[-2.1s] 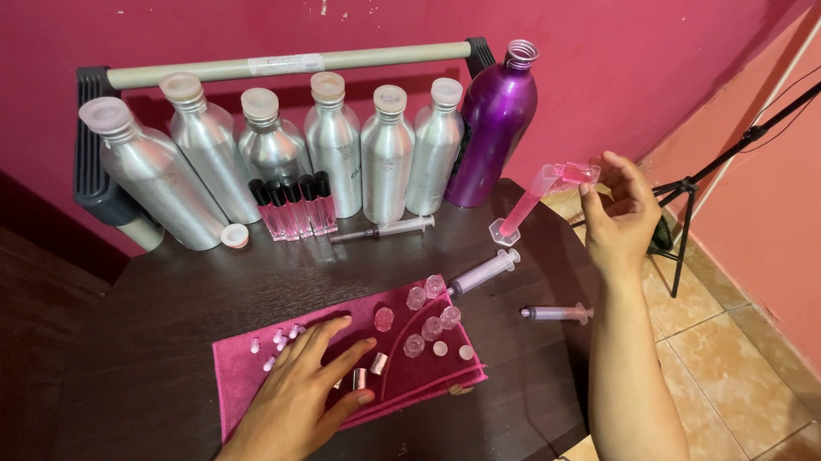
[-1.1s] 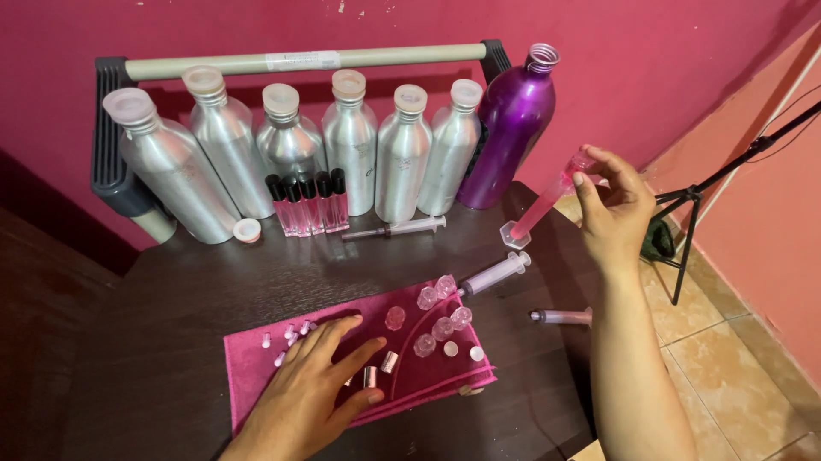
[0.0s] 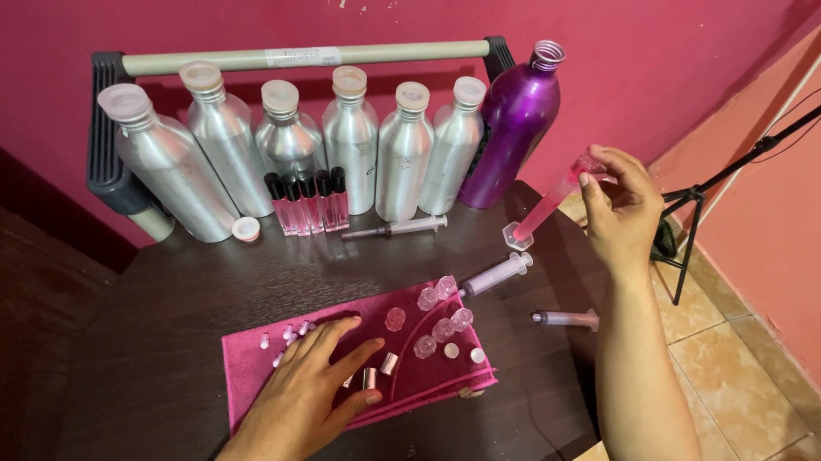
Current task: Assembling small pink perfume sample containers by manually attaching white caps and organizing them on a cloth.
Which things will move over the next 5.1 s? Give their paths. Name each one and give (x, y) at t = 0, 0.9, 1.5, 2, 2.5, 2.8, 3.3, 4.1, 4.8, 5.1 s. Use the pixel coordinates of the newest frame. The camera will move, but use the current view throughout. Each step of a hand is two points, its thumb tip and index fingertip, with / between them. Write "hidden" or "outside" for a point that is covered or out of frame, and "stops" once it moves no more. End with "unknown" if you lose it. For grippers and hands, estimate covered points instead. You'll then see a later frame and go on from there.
right hand: (585, 171)/(594, 152) (584, 184)/(640, 135) (583, 192)/(584, 150) (584, 168)/(590, 149) (584, 168)/(592, 148) (582, 168)/(589, 150) (585, 169)/(595, 152) (591, 168)/(598, 152) (590, 169)/(597, 155) (582, 170)/(590, 153)

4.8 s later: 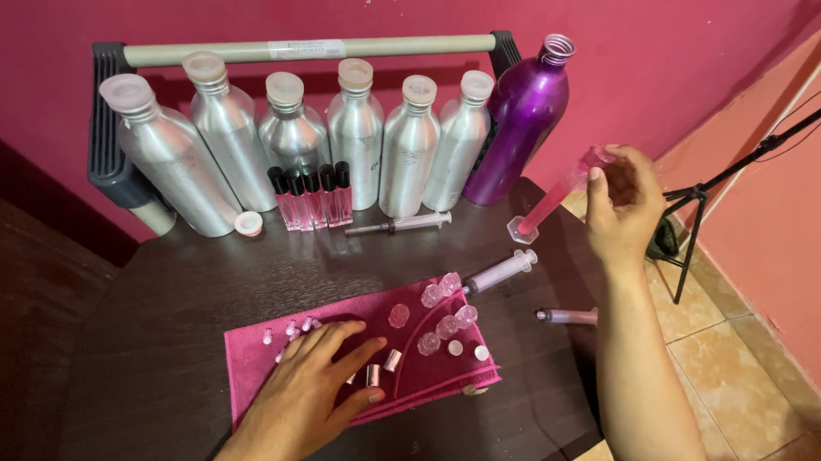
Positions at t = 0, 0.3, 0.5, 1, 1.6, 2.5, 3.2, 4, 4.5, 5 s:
small faceted glass perfume bottle: (595, 158) (588, 160) (595, 157) (586, 159) (583, 159) (586, 162) (594, 162) (596, 176) (609, 181) (625, 203)
right hand: (598, 166)/(606, 151) (589, 167)/(598, 149) (597, 165)/(605, 149) (584, 168)/(595, 149) (584, 168)/(594, 148) (586, 171)/(597, 151) (593, 170)/(608, 156) (601, 186)/(615, 176) (616, 196)/(622, 177) (632, 215)/(633, 190)

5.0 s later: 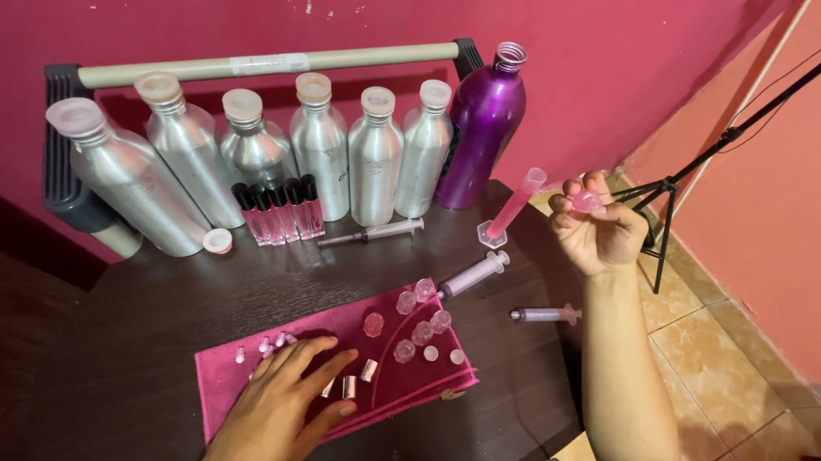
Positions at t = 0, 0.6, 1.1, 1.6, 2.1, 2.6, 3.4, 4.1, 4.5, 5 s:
small faceted glass perfume bottle: (586, 202) (590, 206) (476, 299) (410, 368) (381, 381) (383, 376) (605, 177) (572, 181) (563, 177) (562, 176)
left hand: (352, 405)/(354, 353) (349, 405)/(351, 353) (360, 414)/(360, 383) (352, 409)/(359, 382) (343, 416)/(362, 396) (376, 422)/(355, 390) (332, 414)/(324, 410) (343, 428)/(334, 391) (344, 426)/(336, 388) (340, 417)/(337, 384)
right hand: (594, 214)/(593, 189) (597, 217)/(599, 191) (483, 312)/(473, 284) (424, 370)/(400, 323) (417, 375)/(393, 325) (414, 376)/(390, 325) (605, 187)/(624, 180) (576, 188)/(610, 159) (569, 179)/(616, 142) (567, 178)/(594, 151)

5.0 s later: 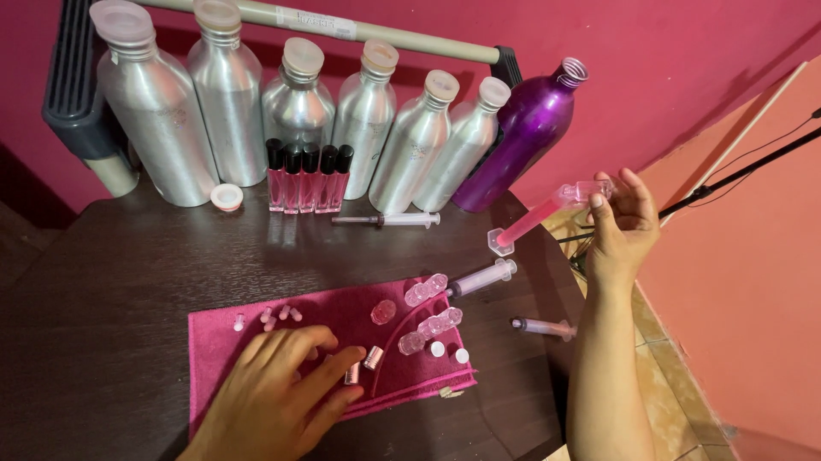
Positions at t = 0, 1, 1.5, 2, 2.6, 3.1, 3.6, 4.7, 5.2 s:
small faceted glass perfume bottle: (590, 191) (372, 337) (358, 332) (352, 328) stops
small faceted glass perfume bottle: (382, 312) (382, 312) (382, 312) (389, 307) (569, 232) (618, 210) (602, 201) (594, 200) (591, 195)
left hand: (357, 388)/(357, 355) (374, 359)/(363, 319) (362, 344)/(349, 320) (358, 340)/(345, 318) (267, 296)/(237, 238) (274, 321)/(272, 272) (288, 333)/(291, 286) stops
right hand: (595, 194)/(624, 173) (375, 348)/(378, 312) (384, 334)/(381, 286) (391, 318)/(393, 303) (569, 234)/(577, 214) (623, 212)/(647, 204) (603, 207)/(617, 195) (592, 204)/(604, 189) (591, 200)/(617, 179)

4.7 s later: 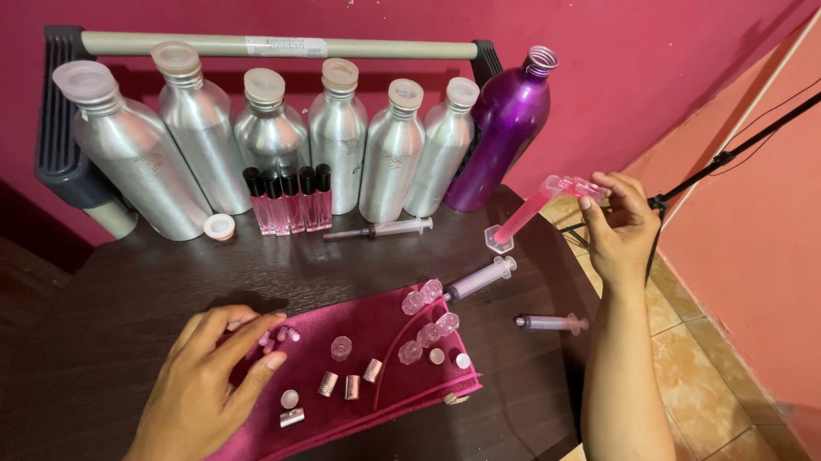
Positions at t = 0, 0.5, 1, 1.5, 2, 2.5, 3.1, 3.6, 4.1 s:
small faceted glass perfume bottle: (585, 190) (581, 185) (576, 179) (569, 173) (569, 171) (579, 169) (586, 184) (547, 177) (571, 183)
left hand: (279, 358)/(279, 317) (279, 358)/(280, 317) (280, 361)/(281, 321) (283, 362)/(281, 319) (285, 365)/(283, 322) (286, 365)/(286, 324) (296, 356)/(299, 320) (287, 350)/(290, 322) (280, 347)/(279, 318)
right hand: (584, 195)/(595, 177) (582, 190)/(607, 165) (577, 181)/(618, 151) (567, 178)/(601, 146) (567, 179)/(578, 161) (574, 175)/(593, 157) (611, 184)/(606, 161) (591, 162)/(544, 148) (616, 163)/(555, 157)

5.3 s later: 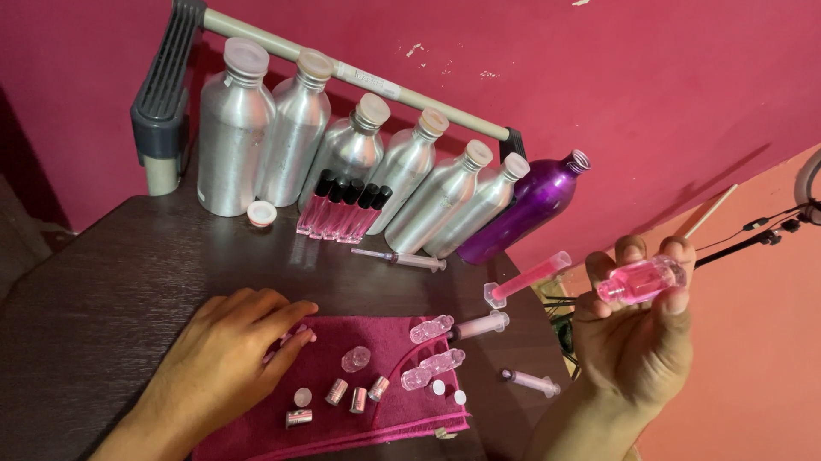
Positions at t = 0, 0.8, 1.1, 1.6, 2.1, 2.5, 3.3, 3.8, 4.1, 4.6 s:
small faceted glass perfume bottle: (641, 280) (634, 235) (586, 237) (582, 248) (575, 252) stops
left hand: (308, 340)/(312, 310) (300, 342)/(306, 313) (295, 345)/(302, 314) stops
right hand: (671, 290)/(671, 251) (643, 236)/(668, 224) (582, 237)/(601, 217) (583, 248)/(594, 227) (574, 252)/(581, 234) (575, 254)/(579, 236) (575, 254)/(580, 233) (572, 253)/(577, 236) stops

